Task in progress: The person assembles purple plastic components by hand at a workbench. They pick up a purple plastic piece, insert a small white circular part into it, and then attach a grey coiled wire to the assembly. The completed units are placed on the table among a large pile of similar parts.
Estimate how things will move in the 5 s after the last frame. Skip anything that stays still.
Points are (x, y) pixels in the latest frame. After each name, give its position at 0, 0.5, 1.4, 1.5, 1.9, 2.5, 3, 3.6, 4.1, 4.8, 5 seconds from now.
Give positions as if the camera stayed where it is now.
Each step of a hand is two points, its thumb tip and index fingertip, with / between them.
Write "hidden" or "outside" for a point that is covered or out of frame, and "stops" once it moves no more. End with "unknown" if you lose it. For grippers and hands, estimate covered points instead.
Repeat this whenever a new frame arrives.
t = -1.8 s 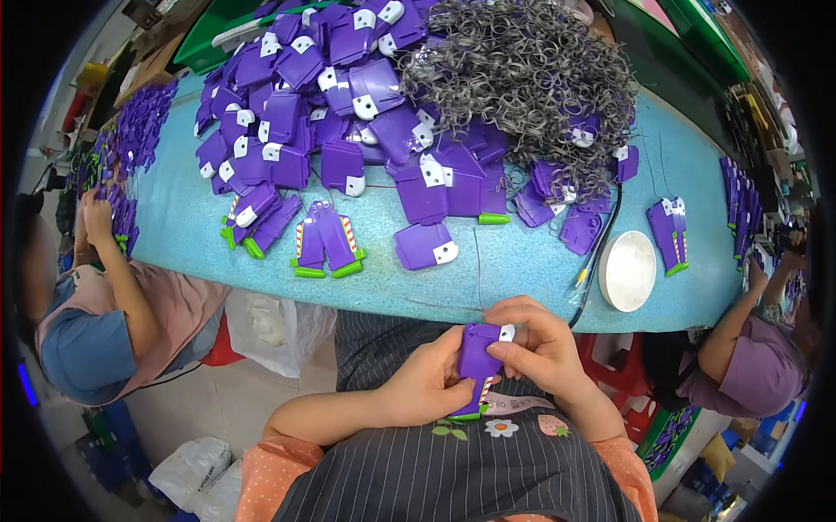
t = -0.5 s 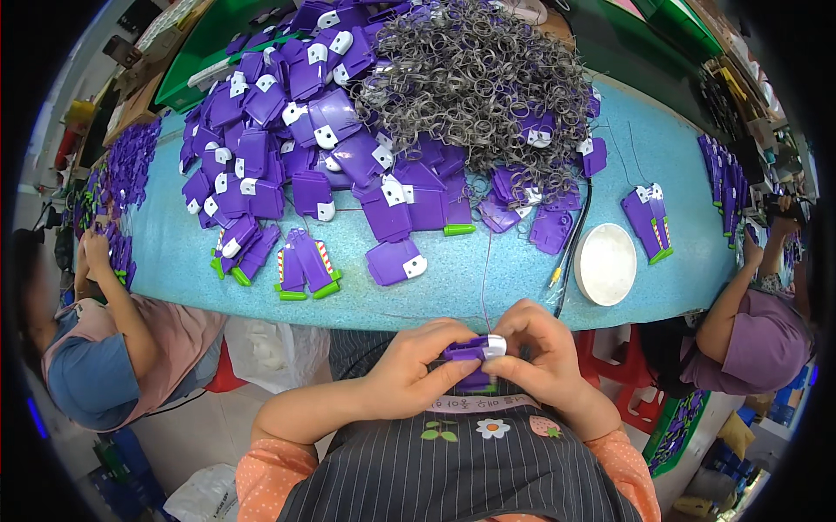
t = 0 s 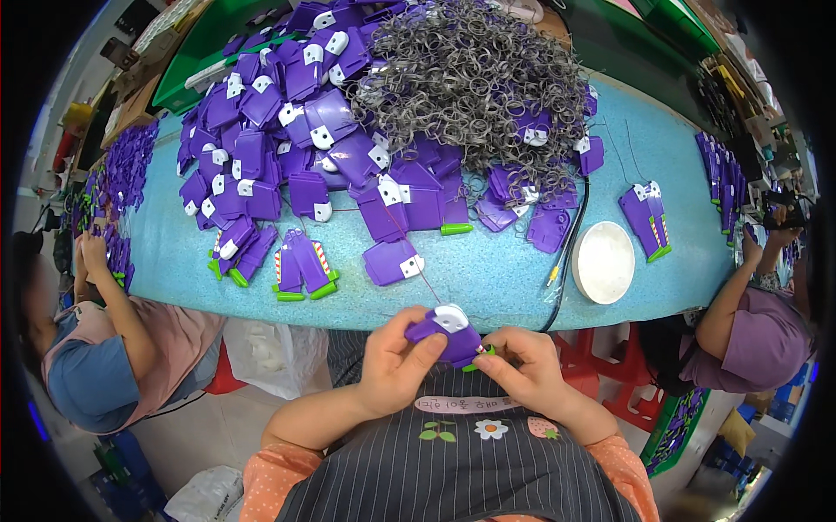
purple toy wing assembly with white corner and green tip: (451, 339) (495, 355) (641, 217) (646, 221) (651, 226) stops
purple housing base half: (383, 213) (383, 213) (361, 222) (370, 240) (450, 325) (365, 291) (304, 276) (427, 337) (395, 309) (429, 331) (429, 329)
purple housing cover with white corner: (384, 206) (384, 206) (363, 216) (371, 236) (458, 322) (468, 290) (474, 276) stops
striped purple wing with green tip and cord: (311, 264) (311, 264) (311, 264) (311, 264) (311, 264) (311, 264) (339, 269) (413, 386) (412, 353) (436, 375) (434, 373)
left hand: (439, 337)/(443, 323) (485, 359)/(484, 344) (378, 246)/(345, 197) (390, 264)/(352, 207) (460, 358)/(456, 285) (358, 308)/(367, 281) (301, 281)/(315, 266) (417, 339)/(435, 328) (394, 324)/(415, 302) (429, 351)/(441, 330) (430, 351)/(443, 326)
right hand: (476, 363)/(482, 356) (490, 353)/(490, 336) (643, 211)/(655, 213) (651, 213)/(664, 216) (465, 355)/(466, 275) (472, 315)/(486, 253) (374, 303)/(370, 286) (460, 298)/(445, 267) (458, 316)/(456, 296) (464, 322)/(466, 305) (470, 324)/(468, 304)

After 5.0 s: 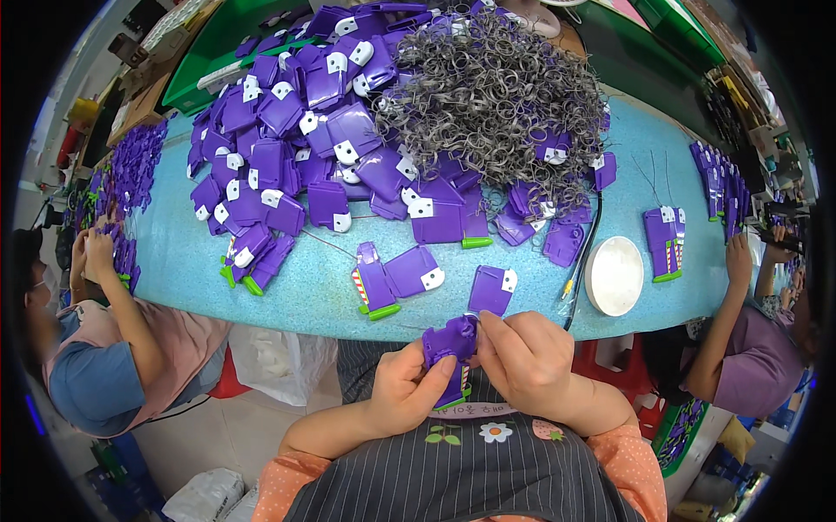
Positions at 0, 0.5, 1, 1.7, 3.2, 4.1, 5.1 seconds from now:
purple housing base half: (449, 341) (457, 342) (472, 352) (475, 348) (461, 318) (494, 333) (500, 381)
striped purple wing with green tip and cord: (455, 384) (455, 385) (460, 391) (451, 366) (469, 362) (489, 380) (479, 410)
grey coiled wire spring: hidden hidden hidden hidden (543, 218) (604, 312) (518, 378)
left hand: (449, 361)/(462, 337) (451, 360)/(465, 338) (446, 365)/(459, 345) (453, 367)/(462, 340) (455, 336)/(467, 307) (475, 356)/(488, 323) (481, 395)/(500, 376)
right hand: (489, 335)/(489, 317) (492, 345)/(496, 330) (485, 344)/(500, 343) (486, 338)/(495, 334) (540, 265)/(539, 251) (620, 323)/(619, 321) (529, 377)/(539, 365)

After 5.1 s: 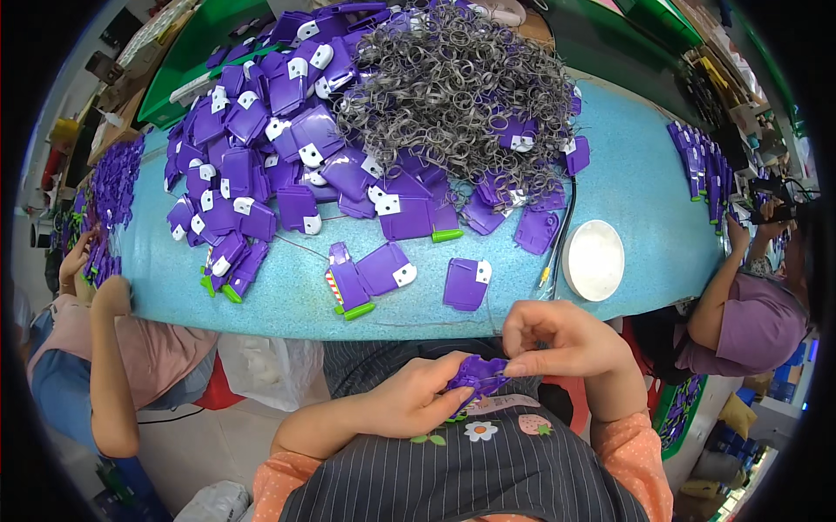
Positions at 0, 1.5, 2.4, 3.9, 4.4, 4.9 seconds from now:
purple housing base half: (478, 375) (459, 363) (420, 340) (651, 230) stops
purple housing cover with white corner: (466, 283) (464, 362) (422, 335) (651, 227) stops
striped purple wing with green tip and cord: (460, 405) (453, 406) (456, 360) (651, 262) stops
striped purple wing with green tip and cord: (347, 282) (347, 282) (347, 282) (347, 282) (347, 278) (444, 321)
purple housing base half: (383, 270) (383, 270) (383, 270) (429, 321) (202, 302) (358, 298)
purple housing cover with white corner: (385, 269) (385, 269) (385, 269) (457, 338) (459, 267) (459, 267)
left hand: (463, 390)/(482, 370) (456, 381)/(458, 365) (424, 347)/(429, 331) (418, 344)/(424, 307) (189, 307)/(204, 296) (344, 307)/(366, 285)
right hand: (509, 369)/(519, 356) (479, 362)/(484, 347) (467, 366)/(466, 358) (444, 357)/(461, 295) (372, 329)/(348, 291) (497, 352)/(474, 329)

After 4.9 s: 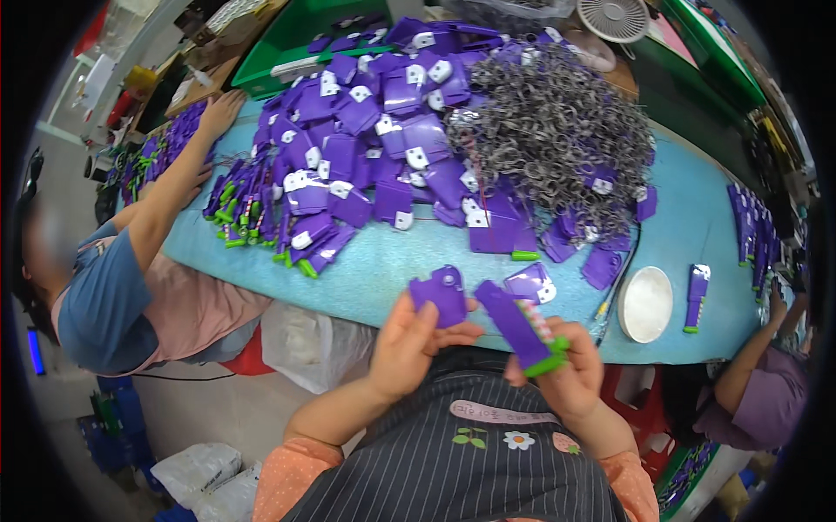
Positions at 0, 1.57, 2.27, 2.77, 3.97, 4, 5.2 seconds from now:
striped purple wing with green tip and cord: (520, 328) (509, 365) (479, 357) (506, 364) (502, 371) (502, 371) (519, 400)
purple housing base half: (439, 295) (508, 339) (498, 334) (506, 323) (494, 326) (494, 325) (541, 371)
grey coiled wire spring: hidden hidden hidden hidden (644, 291) (653, 294) (558, 368)
left hand: (425, 300)/(446, 285) (501, 358)/(510, 337) (491, 350)/(494, 322) (499, 348)/(505, 321) (484, 345)/(495, 319) (483, 344)/(494, 318) (522, 389)/(542, 370)
right hand: (556, 366)/(540, 342) (537, 339)/(543, 327) (513, 346)/(519, 313) (519, 338)/(519, 315) (647, 303)/(649, 304) (659, 308)/(661, 310) (573, 371)/(581, 360)

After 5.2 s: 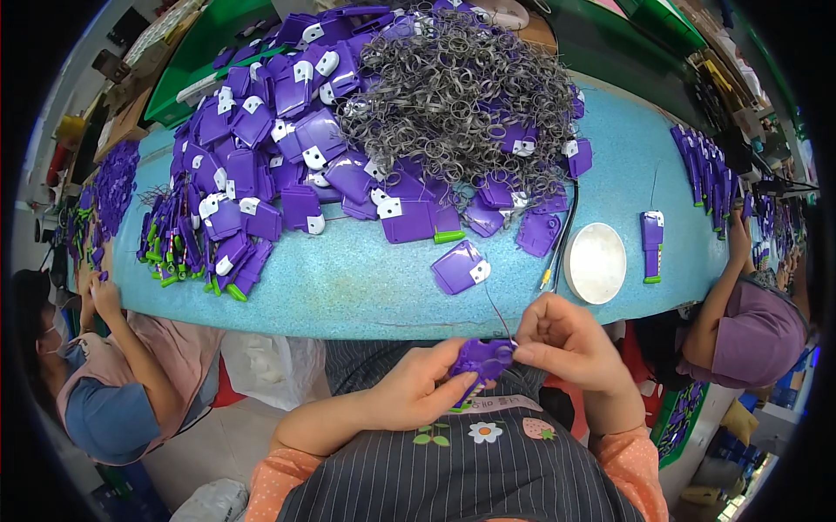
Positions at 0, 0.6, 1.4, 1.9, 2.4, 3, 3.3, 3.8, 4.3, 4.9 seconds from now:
striped purple wing with green tip and cord: (464, 394) (438, 403) (453, 398) (464, 391) (473, 358) (501, 347) (650, 265) stops
purple housing base half: (481, 360) (433, 353) (462, 354) (465, 365) (445, 336) (506, 338) (656, 230) stops
purple housing cover with white corner: (460, 268) (482, 265) (465, 349) (469, 360) (447, 332) (511, 334) (658, 226) (652, 231) stops
purple housing base half: (408, 218) (408, 218) (408, 218) (408, 218) (408, 218) (408, 218) (413, 218) (449, 367) (418, 302) (390, 296)
purple housing cover with white corner: (405, 214) (405, 214) (405, 214) (405, 214) (405, 214) (405, 214) (412, 213) (456, 373) (480, 304) (484, 293)
striped purple wing with green tip and cord: (445, 219) (445, 219) (445, 219) (445, 219) (445, 219) (445, 219) (445, 219) (445, 219) (445, 219) (481, 256)
grey coiled wire spring: (503, 351) (444, 336) hidden hidden hidden hidden hidden hidden hidden hidden
left hand: (470, 378)/(490, 353) (437, 379)/(442, 340) (463, 368)/(469, 349) (461, 378)/(464, 358) (444, 341)/(448, 326) (465, 343)/(445, 302) (413, 231)/(383, 222) (447, 347)/(440, 295) (407, 310)/(413, 289) (389, 305)/(401, 287)
right hand: (519, 353)/(528, 339) (475, 275)/(499, 263) (474, 352)/(477, 319) (480, 370)/(492, 357) (474, 376)/(475, 362) (508, 355)/(516, 329) (658, 238)/(663, 231) (461, 396)/(446, 327) (471, 333)/(491, 270) (514, 288)/(517, 282)

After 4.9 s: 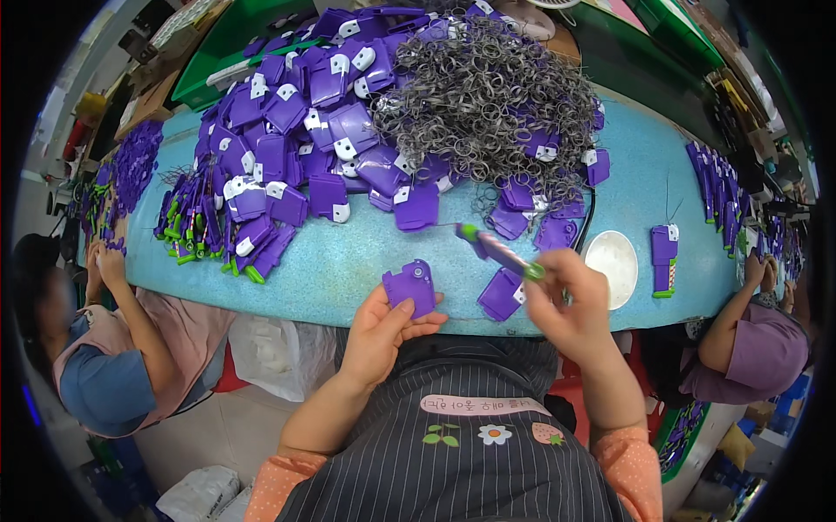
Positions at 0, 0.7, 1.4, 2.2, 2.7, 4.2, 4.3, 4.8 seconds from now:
purple housing base half: (409, 288) (427, 266) (439, 329) (447, 327) (473, 354) (450, 314) (441, 315) (435, 307)
striped purple wing with green tip and cord: (502, 253) (447, 309) (435, 374) (451, 359) (455, 395) (466, 356) (459, 355) (456, 355)
left hand: (407, 297)/(419, 281) (404, 278)/(434, 255) (437, 332)/(454, 322) (446, 346)/(454, 321) (465, 369)/(478, 344) (450, 342)/(458, 307) (443, 337)/(453, 304) (437, 328)/(448, 298)
right hand: (531, 287)/(534, 281) (460, 341)/(452, 330) (488, 304)/(482, 289) (479, 317)/(486, 308) (523, 238)/(529, 240) (469, 328)/(462, 309) (510, 292)/(508, 271) (546, 240)/(551, 234)

